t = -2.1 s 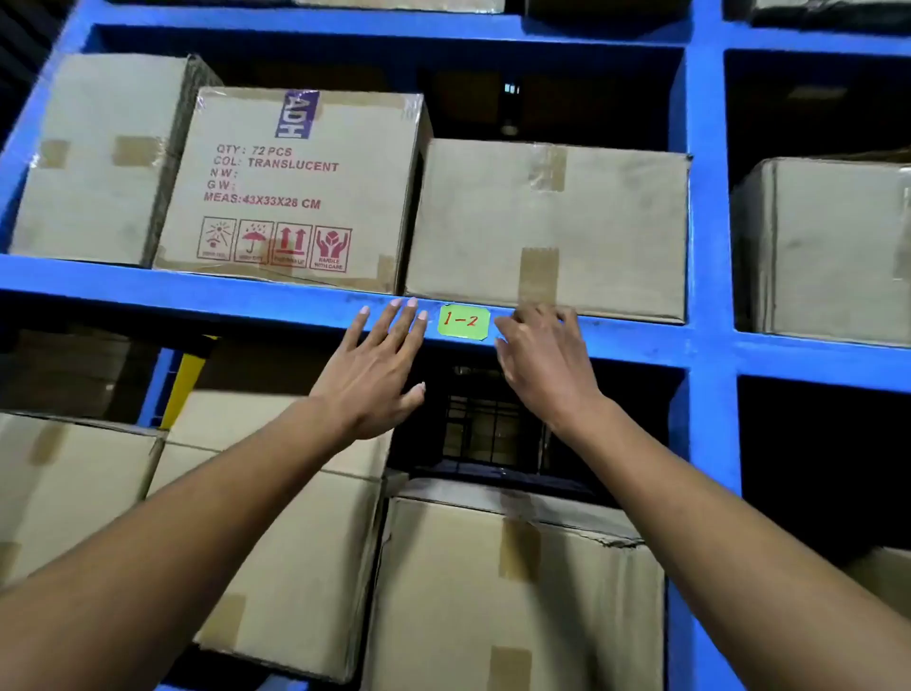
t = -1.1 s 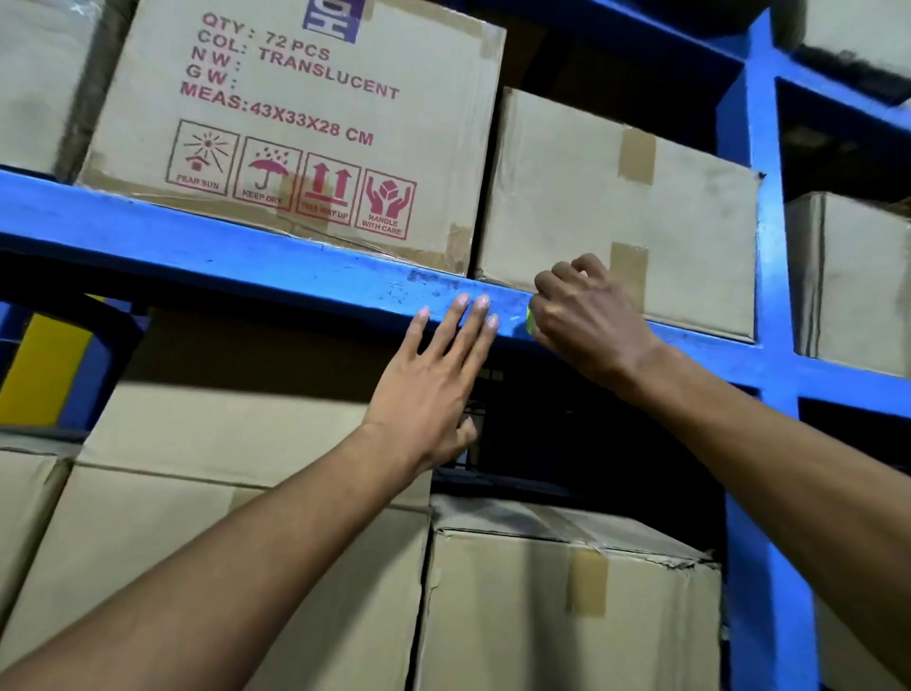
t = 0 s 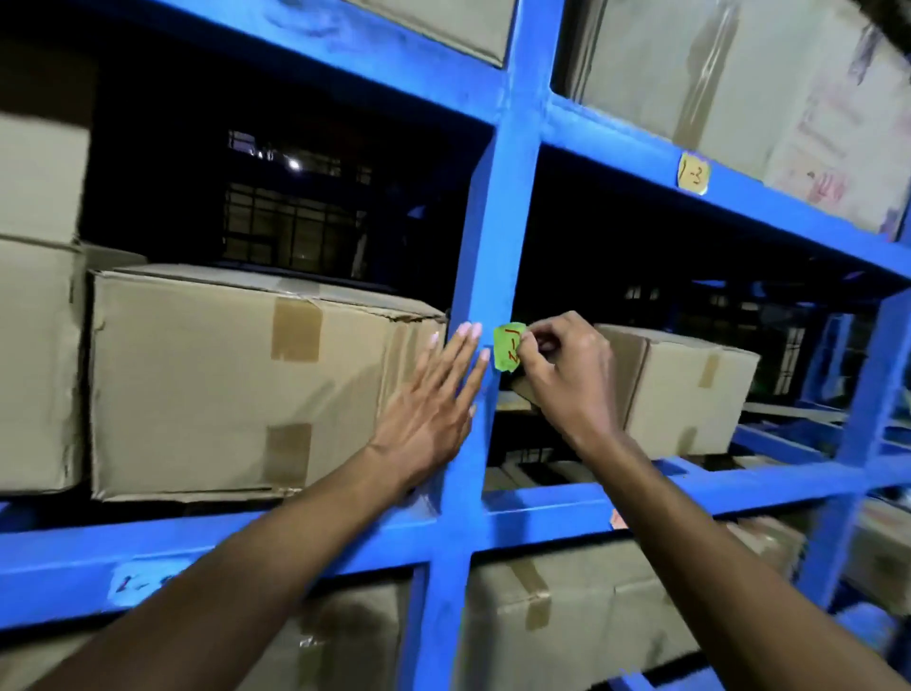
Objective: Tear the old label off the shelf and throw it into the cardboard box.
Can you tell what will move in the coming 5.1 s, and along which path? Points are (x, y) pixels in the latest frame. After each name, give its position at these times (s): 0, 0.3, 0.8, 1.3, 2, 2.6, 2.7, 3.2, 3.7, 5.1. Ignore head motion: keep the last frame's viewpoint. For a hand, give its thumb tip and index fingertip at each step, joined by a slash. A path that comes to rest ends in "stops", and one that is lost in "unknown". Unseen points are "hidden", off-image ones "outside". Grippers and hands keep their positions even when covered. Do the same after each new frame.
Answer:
green 1-2 label: (510, 346) (499, 478) outside outside outside stops
light blue 1-4 label: (147, 580) (147, 580) (147, 580) (147, 580) (147, 580) (147, 580) (147, 580) (125, 597) (93, 608) outside
left hand: (470, 399)/(476, 345) (468, 530)/(473, 476) outside outside outside outside/(55, 623) outside outside outside outside/(426, 680)
right hand: (525, 332)/(524, 335) (535, 470)/(528, 474) outside outside outside (206, 668)/(206, 655) (190, 628)/(203, 608) (183, 582)/(201, 583) (164, 593)/(184, 603) outside

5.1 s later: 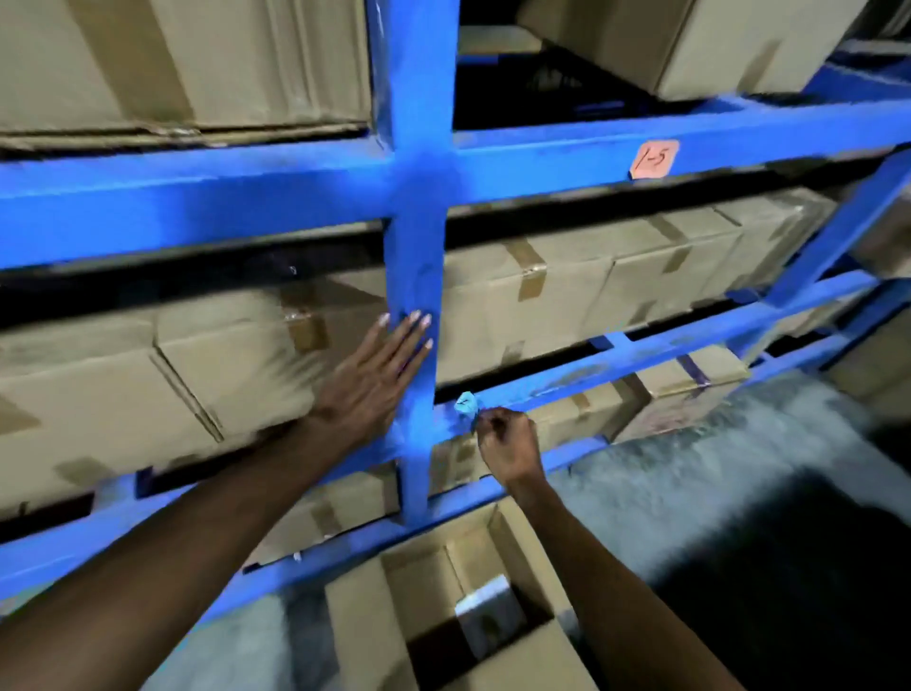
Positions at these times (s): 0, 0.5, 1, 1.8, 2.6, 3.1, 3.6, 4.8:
light blue 1-4 label: (465, 405) (488, 519) (502, 521) (478, 539) stops
yellow-orange 1-3 label: hidden hidden hidden hidden hidden hidden outside (499, 562)
right hand: (480, 427)/(474, 438) (497, 510)/(500, 509) (508, 517)/(507, 521) (529, 362)/(522, 341) outside outside outside (511, 527)/(520, 537)

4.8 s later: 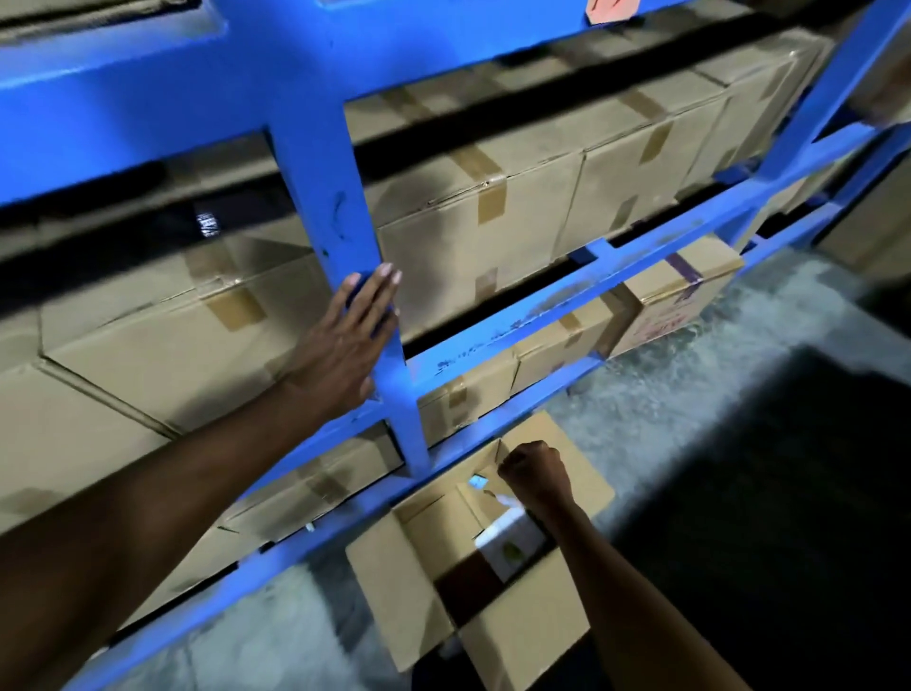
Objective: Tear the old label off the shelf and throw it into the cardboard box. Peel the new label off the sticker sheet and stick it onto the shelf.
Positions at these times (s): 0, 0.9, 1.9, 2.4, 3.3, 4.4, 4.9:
yellow-orange 1-3 label: (507, 500) hidden hidden (461, 547) (461, 547) hidden hidden
salmon pink 1-5 label: (612, 7) (613, 5) (581, 22) (489, 354) hidden hidden hidden
left hand: (373, 369)/(390, 293) (385, 162)/(407, 2) (373, 198)/(416, 84) (349, 387)/(384, 328) (614, 533)/(639, 473) outside outside
right hand: (509, 473)/(519, 482) outside (558, 22)/(582, 2) (503, 377)/(498, 368) (670, 603)/(699, 551) outside outside

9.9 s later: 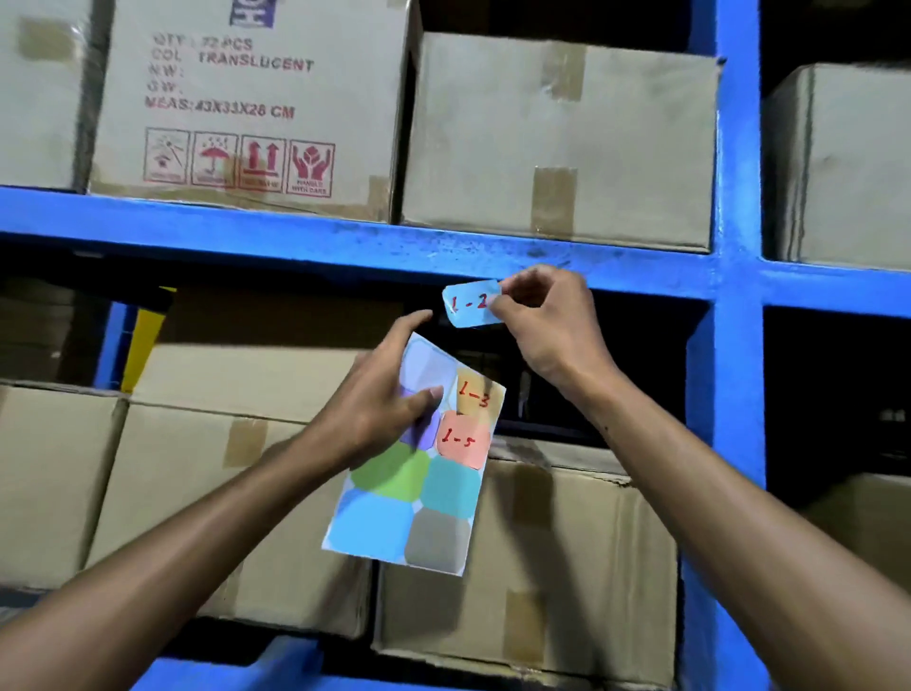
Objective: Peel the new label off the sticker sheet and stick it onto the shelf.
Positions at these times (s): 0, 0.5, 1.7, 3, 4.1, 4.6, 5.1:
multicolored sticker sheet: (423, 456) (355, 387) (359, 391) (403, 430) outside outside outside
light blue 1-2 label: (473, 303) (406, 247) (412, 250) (413, 254) (413, 254) hidden hidden
purple 1-4 label: (420, 430) hidden hidden (386, 399) outside outside outside
left hand: (443, 388)/(434, 307) (403, 337)/(404, 231) (387, 343)/(408, 242) (388, 343)/(395, 285) (230, 683)/(275, 628) outside outside
right hand: (489, 297)/(493, 292) (438, 248)/(442, 240) (452, 236)/(459, 235) (419, 373)/(421, 350) outside outside outside

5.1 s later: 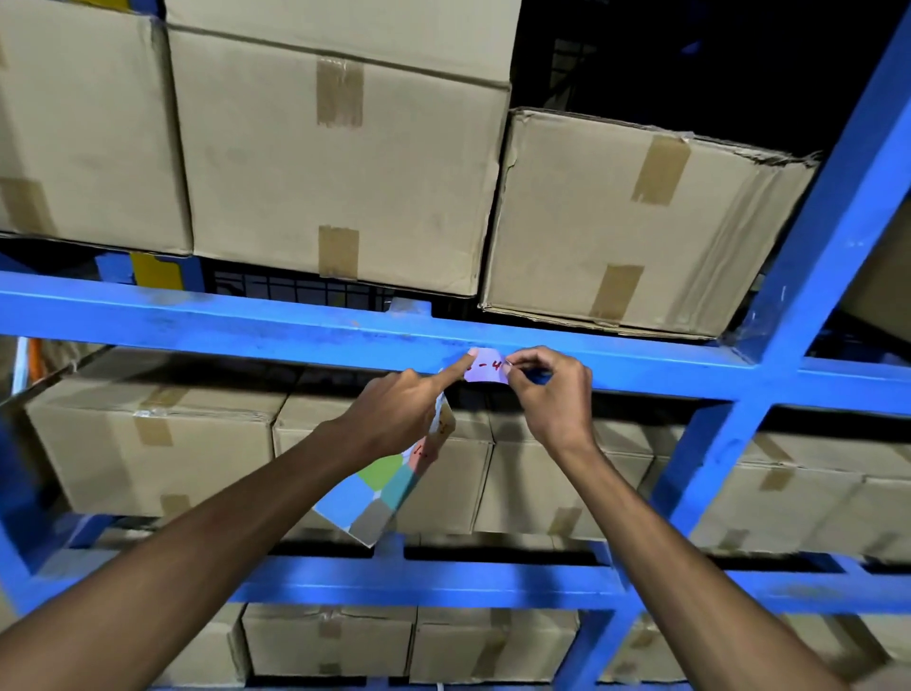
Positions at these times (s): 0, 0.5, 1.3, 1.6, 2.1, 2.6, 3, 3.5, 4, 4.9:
multicolored sticker sheet: (396, 470) (389, 468) (387, 475) (385, 474) (385, 471) (375, 472) (344, 489) (349, 496) (439, 496) outside
left hand: (424, 387)/(475, 334) (414, 414)/(471, 343) (420, 407)/(480, 343) (422, 407)/(475, 341) (421, 412)/(474, 346) (403, 414)/(470, 352) (391, 396)/(454, 351) (394, 425)/(475, 361) (470, 437)/(508, 362) outside
right hand: (505, 369)/(503, 366) (508, 359)/(506, 360) (513, 365)/(510, 365) (517, 361)/(513, 360) (518, 359)/(514, 361) (518, 354)/(545, 351) (503, 354)/(529, 329) (497, 373)/(530, 331) (538, 351)/(539, 342) outside

